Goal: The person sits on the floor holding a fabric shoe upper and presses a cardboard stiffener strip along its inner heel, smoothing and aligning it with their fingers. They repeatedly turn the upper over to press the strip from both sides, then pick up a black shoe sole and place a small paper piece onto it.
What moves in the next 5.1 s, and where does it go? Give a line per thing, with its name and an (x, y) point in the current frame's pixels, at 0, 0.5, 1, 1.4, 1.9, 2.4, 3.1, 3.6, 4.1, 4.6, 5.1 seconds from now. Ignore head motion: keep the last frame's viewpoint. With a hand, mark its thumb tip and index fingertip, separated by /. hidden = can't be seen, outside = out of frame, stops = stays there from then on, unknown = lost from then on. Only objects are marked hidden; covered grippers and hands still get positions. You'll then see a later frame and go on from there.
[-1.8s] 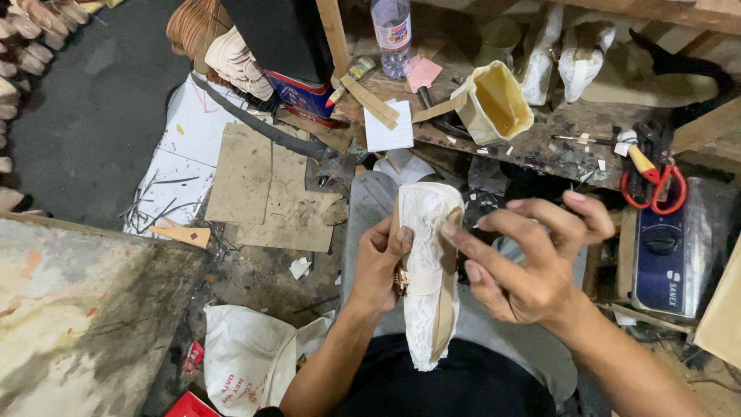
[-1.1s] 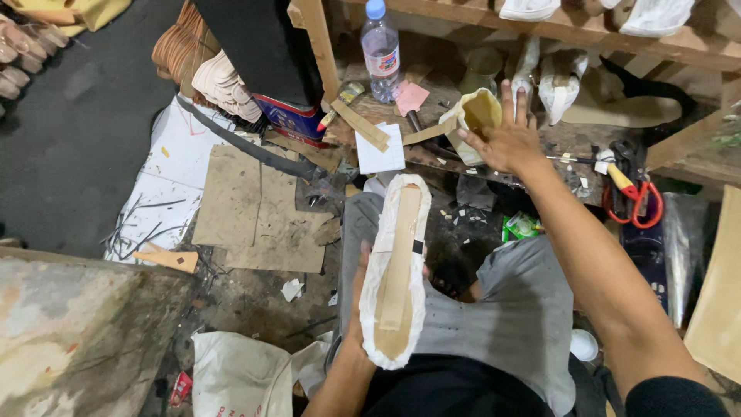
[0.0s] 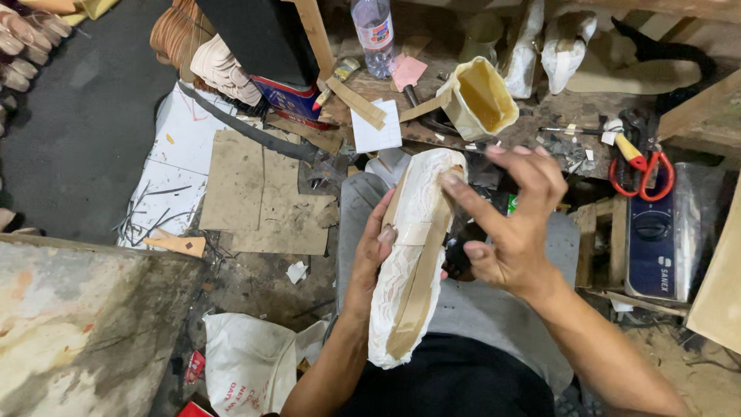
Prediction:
white lace shoe upper on a last with cardboard insole: (415, 257) (415, 259) (415, 256) (418, 254) (419, 248) (416, 244) (413, 246) (384, 251) (370, 251) (398, 240) (422, 219)
left hand: (384, 236)/(395, 189) (385, 236)/(395, 192) (383, 230)/(396, 188) (384, 231)/(397, 188) (383, 224)/(395, 187) (383, 220)/(390, 185) (378, 225)/(386, 190) (348, 239)/(369, 215) (332, 240)/(371, 219) (364, 225)/(385, 197) (391, 217)/(399, 172)
right hand: (468, 255)/(443, 193) (460, 252)/(443, 202) (455, 267)/(433, 223) (445, 276)/(427, 233) (443, 286)/(422, 245) (434, 293)/(417, 258) (432, 260)/(412, 234) (481, 98)/(488, 92) (485, 102)/(498, 110) (515, 132)/(468, 121) (464, 281)/(427, 207)

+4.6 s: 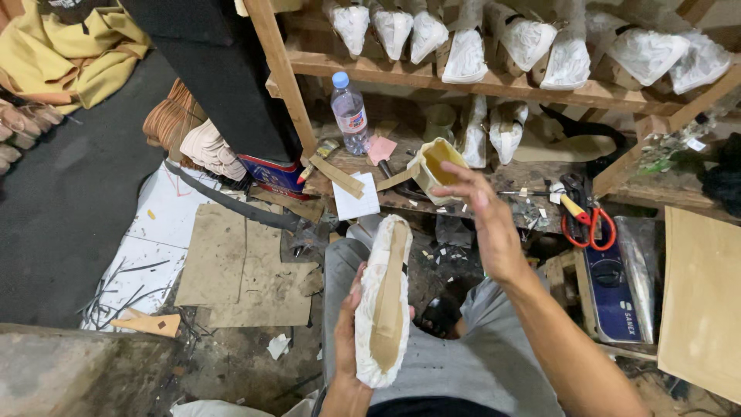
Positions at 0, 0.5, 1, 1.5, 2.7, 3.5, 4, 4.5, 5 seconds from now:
white lace shoe upper on a last with cardboard insole: (384, 301) (407, 278) (405, 281) (405, 282) (408, 283) (408, 286) (405, 284) (404, 286) (397, 292)
left hand: (351, 288)/(369, 260) (378, 276)/(382, 235) (381, 286)/(379, 240) (380, 281)/(379, 239) (380, 272)/(388, 245) (378, 271)/(387, 245) (379, 274)/(380, 245) (378, 278)/(379, 246) (373, 281)/(376, 247)
right hand: (479, 197)/(438, 188) (451, 332)/(411, 266) (450, 333)/(414, 280) (441, 340)/(413, 295) (438, 352)/(407, 309) (433, 346)/(409, 319) (436, 326)/(408, 304) (434, 309)/(409, 287) (422, 308)/(402, 288)

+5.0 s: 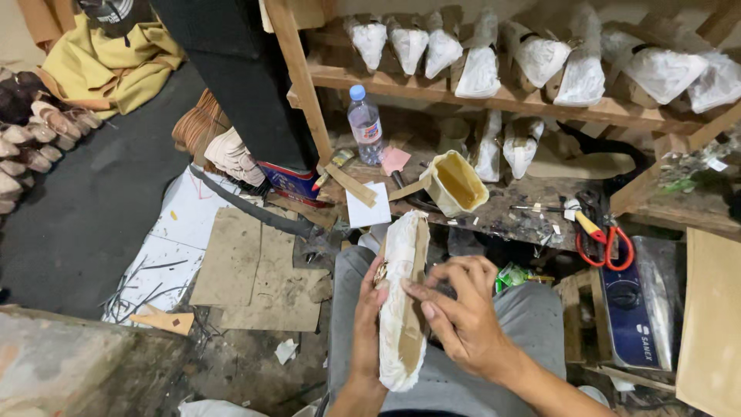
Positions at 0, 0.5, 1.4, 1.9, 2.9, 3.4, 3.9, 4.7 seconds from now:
white lace shoe upper on a last with cardboard insole: (403, 301) (452, 309) (410, 302) (417, 283) (356, 303) (377, 297) (382, 289) (425, 273)
left hand: (379, 289)/(384, 256) (379, 298)/(434, 274) (403, 312)/(392, 251) (412, 291)/(405, 231) (379, 329)/(324, 288) (400, 327)/(342, 287) (407, 317)/(356, 279) (449, 317)/(409, 288)
right hand: (426, 318)/(407, 297) (548, 254)/(506, 228) (573, 325)/(536, 278) (572, 311)/(540, 266) (440, 185)/(453, 175) (431, 190)/(453, 177) (458, 189)/(467, 201) (487, 338)/(432, 267)

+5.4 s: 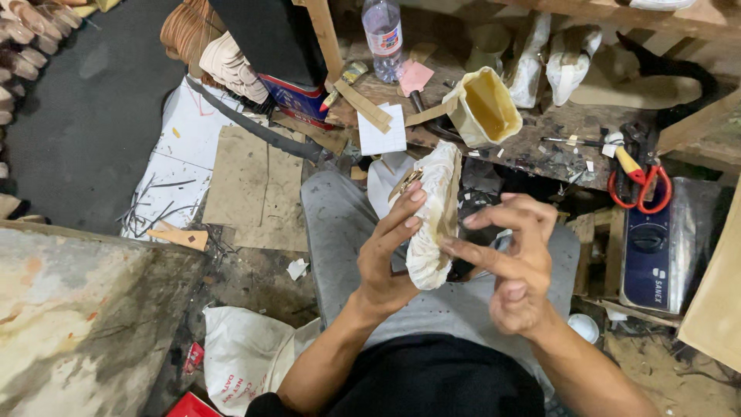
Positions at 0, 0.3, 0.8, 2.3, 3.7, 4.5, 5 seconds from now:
white lace shoe upper on a last with cardboard insole: (432, 217) (429, 220) (430, 222) (433, 232) (436, 249) (439, 264) (440, 271)
left hand: (453, 259)/(417, 222) (450, 262)/(418, 221) (445, 261)/(420, 218) (448, 271)/(420, 212) (450, 290)/(426, 207) (446, 290)/(429, 206) (444, 293)/(433, 212)
right hand: (513, 282)/(448, 236) (520, 286)/(451, 241) (495, 276)/(445, 235) (479, 288)/(441, 243) (467, 293)/(440, 243) (460, 267)/(438, 232) (466, 281)/(444, 236)

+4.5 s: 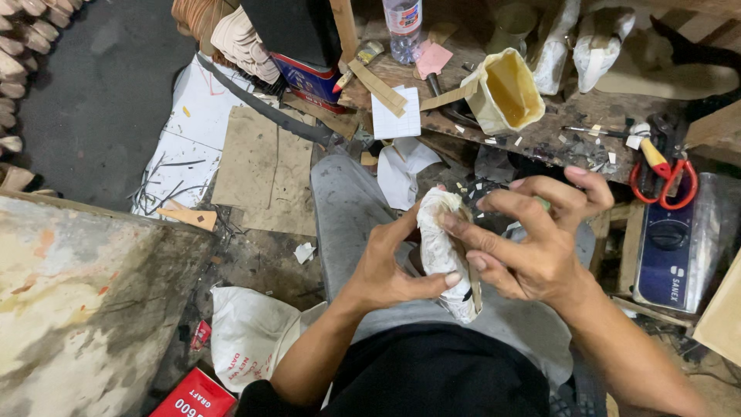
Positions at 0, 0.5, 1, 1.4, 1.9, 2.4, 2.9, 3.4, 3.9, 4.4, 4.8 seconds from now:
white lace shoe upper on a last with cardboard insole: (448, 253) (449, 259) (442, 238) (436, 224) (428, 217) (428, 218) (426, 217) (387, 217) (405, 258) (431, 257) (434, 258)
left hand: (454, 279)/(441, 193) (452, 281)/(444, 199) (454, 280)/(436, 199) (446, 267)/(429, 204) (441, 258)/(431, 214) (449, 261)/(429, 218) (448, 263)/(427, 223) (364, 233)/(340, 177) (357, 224)/(379, 193) (417, 241)/(411, 193) (426, 247)/(417, 195)
right hand: (470, 256)/(450, 220) (476, 271)/(455, 224) (475, 275)/(452, 234) (475, 278)/(449, 243) (476, 259)/(458, 226) (472, 272)/(448, 239) (487, 250)/(455, 224) (553, 92)/(533, 87) (503, 78)/(522, 95) (549, 227)/(479, 190) (519, 238)/(458, 192)

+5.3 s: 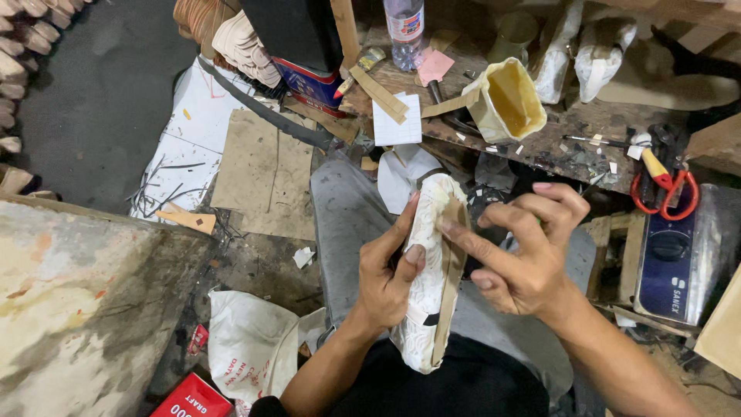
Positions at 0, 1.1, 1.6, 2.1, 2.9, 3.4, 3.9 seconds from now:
white lace shoe upper on a last with cardboard insole: (431, 272) (387, 274) (390, 276) (425, 281) (419, 289) (417, 290) (415, 274)
left hand: (422, 249)/(412, 195) (350, 236)/(391, 215) (358, 248)/(382, 214) (417, 279)/(414, 221) (412, 277)/(412, 221) (406, 271)/(412, 220) (383, 234)/(405, 213)
right hand: (474, 276)/(447, 218) (516, 89)/(515, 91) (512, 110)/(525, 131) (504, 278)/(461, 201) (497, 277)/(461, 224) (478, 290)/(450, 240) (490, 276)/(461, 242)

